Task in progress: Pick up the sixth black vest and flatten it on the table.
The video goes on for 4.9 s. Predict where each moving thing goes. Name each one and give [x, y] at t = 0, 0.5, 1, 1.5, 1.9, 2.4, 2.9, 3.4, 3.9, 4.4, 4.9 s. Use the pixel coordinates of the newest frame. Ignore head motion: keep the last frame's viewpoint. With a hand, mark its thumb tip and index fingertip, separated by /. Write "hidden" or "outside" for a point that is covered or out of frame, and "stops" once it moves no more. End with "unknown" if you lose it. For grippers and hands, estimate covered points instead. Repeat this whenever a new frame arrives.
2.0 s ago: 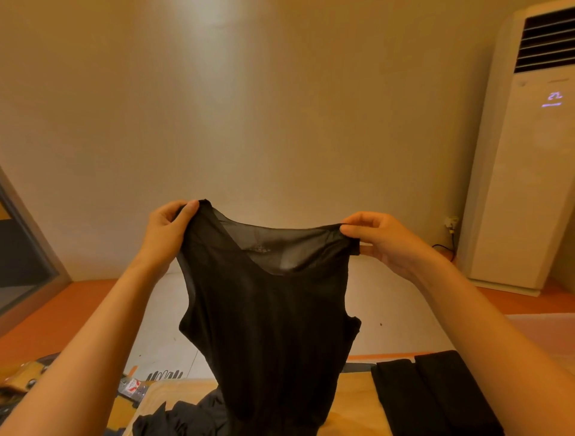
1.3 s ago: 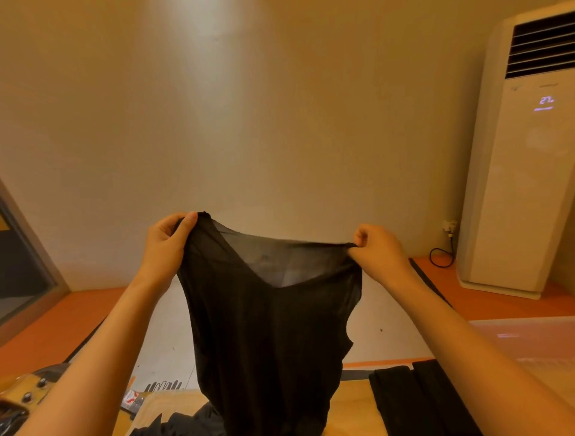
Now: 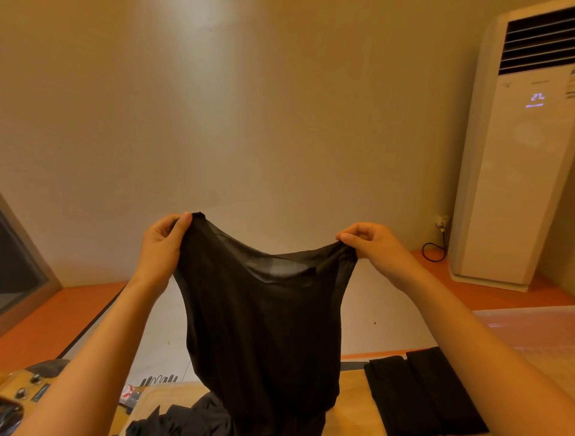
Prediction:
black V-neck vest: [266, 337] [287, 340] [331, 338] [352, 299] [349, 325] [335, 345] outside outside outside outside outside
left hand: [186, 213]/[198, 215] [220, 213]/[226, 216] [227, 209]/[236, 212] [197, 139]/[203, 147] [208, 128]/[212, 149] [247, 201]/[246, 215] [295, 374]/[282, 353] outside outside outside outside
right hand: [340, 234]/[333, 237] [359, 256]/[345, 248] [383, 204]/[382, 211] [395, 85]/[388, 101] [427, 79]/[425, 101] [378, 168]/[375, 182] [349, 357]/[358, 336] outside outside outside outside

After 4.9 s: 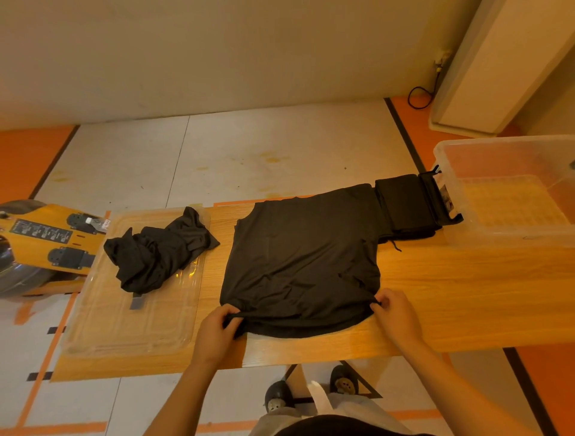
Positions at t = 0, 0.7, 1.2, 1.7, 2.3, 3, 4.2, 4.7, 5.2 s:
black V-neck vest: [304, 263] [304, 254] [300, 264] [297, 261] [294, 251] [296, 252] [243, 37] [235, 58] [245, 102]
left hand: [239, 317]/[243, 317] [211, 280]/[209, 264] [178, 292]/[181, 288] [183, 309]/[182, 308] [158, 277]/[173, 271] [182, 278]/[186, 275] outside outside [40, 5]/outside
right hand: [371, 302]/[374, 301] [386, 248]/[393, 227] [383, 312]/[379, 297] [418, 264]/[413, 248] [414, 250]/[410, 241] [397, 256]/[398, 257] outside outside outside

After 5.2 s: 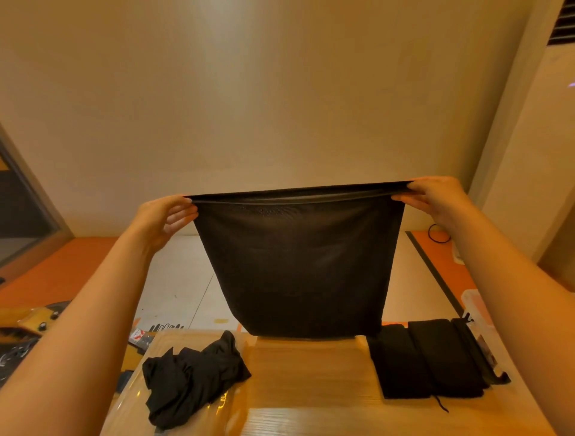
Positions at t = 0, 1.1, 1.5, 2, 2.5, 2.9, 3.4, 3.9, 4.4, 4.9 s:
black V-neck vest: [301, 261] [295, 253] [304, 339] [308, 428] outside outside [296, 421] [307, 381] [304, 388] [304, 379]
left hand: [188, 202]/[191, 198] [164, 210]/[175, 209] [149, 316]/[160, 320] [138, 420]/[154, 426] outside outside [181, 373]/[189, 380] [249, 330]/[237, 313] outside [247, 430]/[247, 433]
right hand: [406, 187]/[401, 183] [416, 190]/[405, 193] [446, 289]/[437, 288] [481, 432]/[466, 435] outside outside [409, 391]/[407, 396] [375, 325]/[383, 314] outside/[344, 434] [350, 433]/[348, 428]

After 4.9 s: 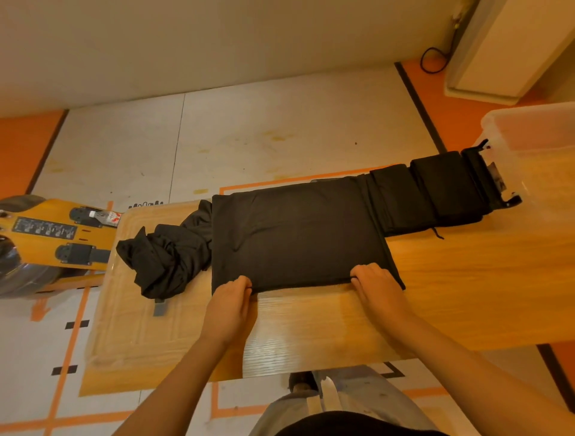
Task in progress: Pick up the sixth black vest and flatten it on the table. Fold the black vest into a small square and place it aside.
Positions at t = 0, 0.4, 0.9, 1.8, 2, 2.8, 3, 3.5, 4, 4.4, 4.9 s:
black V-neck vest: [301, 236] [304, 260] [283, 223] [276, 218] [310, 263] [309, 265] [310, 264] [312, 276] [313, 283] [310, 280] [307, 277]
left hand: [248, 287]/[250, 290] [241, 281]/[227, 273] [148, 197]/[153, 192] [242, 28]/[245, 24] [331, 176]/[334, 144] [284, 324]/[275, 302] [301, 354]/[286, 309] [259, 390]/[272, 341] [243, 414]/[270, 366] [257, 361]/[265, 342] [248, 331]/[255, 335]
right hand: [351, 274]/[348, 269] [350, 285]/[358, 269] [377, 188]/[371, 188] [363, 233]/[349, 237] [394, 290]/[388, 282] [336, 307]/[339, 284] [328, 345]/[330, 304] [360, 384]/[341, 322] [383, 403]/[355, 349] [367, 359]/[354, 334] [367, 321]/[356, 319]

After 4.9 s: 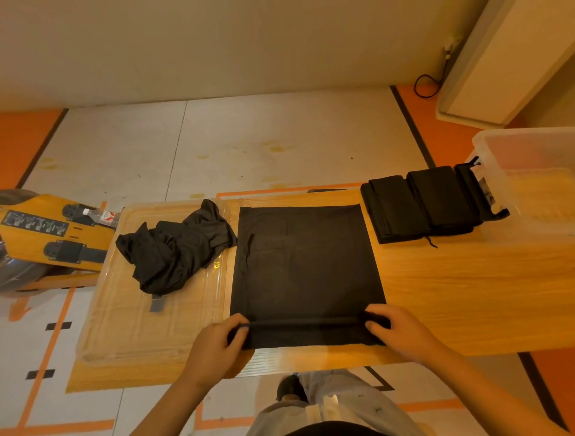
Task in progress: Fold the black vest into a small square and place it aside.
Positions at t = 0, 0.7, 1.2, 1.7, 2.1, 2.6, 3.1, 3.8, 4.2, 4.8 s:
black V-neck vest: [307, 276] [305, 247] [305, 246] [304, 246] [308, 242] [306, 241] [316, 280] [317, 284] [318, 283] [317, 278]
left hand: [247, 327]/[254, 331] [252, 217]/[252, 211] [250, 206]/[246, 198] [296, 249]/[283, 231] [294, 222]/[303, 203] [295, 274]/[292, 252] [302, 327]/[300, 299] [301, 242]/[296, 219] [302, 239]/[289, 215] [308, 349]/[304, 306]
right hand: [364, 321]/[354, 319] [356, 214]/[350, 201] [363, 207]/[362, 191] [314, 236]/[311, 220] [317, 261]/[335, 233] [309, 271]/[312, 253] [320, 315]/[323, 299] [303, 241]/[304, 224] [329, 230]/[330, 210] [327, 344]/[320, 311]

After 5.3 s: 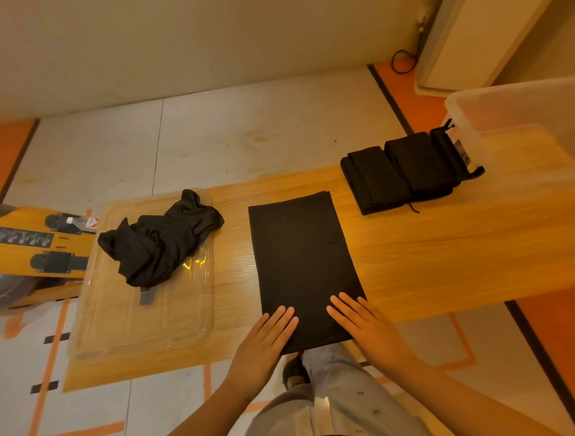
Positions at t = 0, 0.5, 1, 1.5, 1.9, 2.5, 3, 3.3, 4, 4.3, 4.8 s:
black V-neck vest: [305, 270] [305, 264] [300, 242] [300, 239] [298, 239] [297, 242] [302, 244] [309, 257] [316, 301] [315, 292] [312, 275]
left hand: [278, 368]/[297, 321] [275, 309]/[284, 307] [259, 222]/[259, 227] [251, 223]/[245, 222] [286, 234]/[277, 215] [274, 216]/[269, 197] [294, 269]/[287, 243] [293, 286]/[294, 256] [291, 359]/[309, 326] [297, 332]/[307, 317] [280, 267]/[281, 272]
right hand: [357, 363]/[328, 308] [355, 298]/[348, 294] [323, 205]/[326, 203] [324, 199]/[335, 204] [289, 234]/[285, 225] [329, 238]/[338, 222] [308, 253]/[302, 232] [311, 292]/[318, 259] [346, 362]/[321, 311] [344, 330]/[333, 317] [326, 252]/[321, 243]

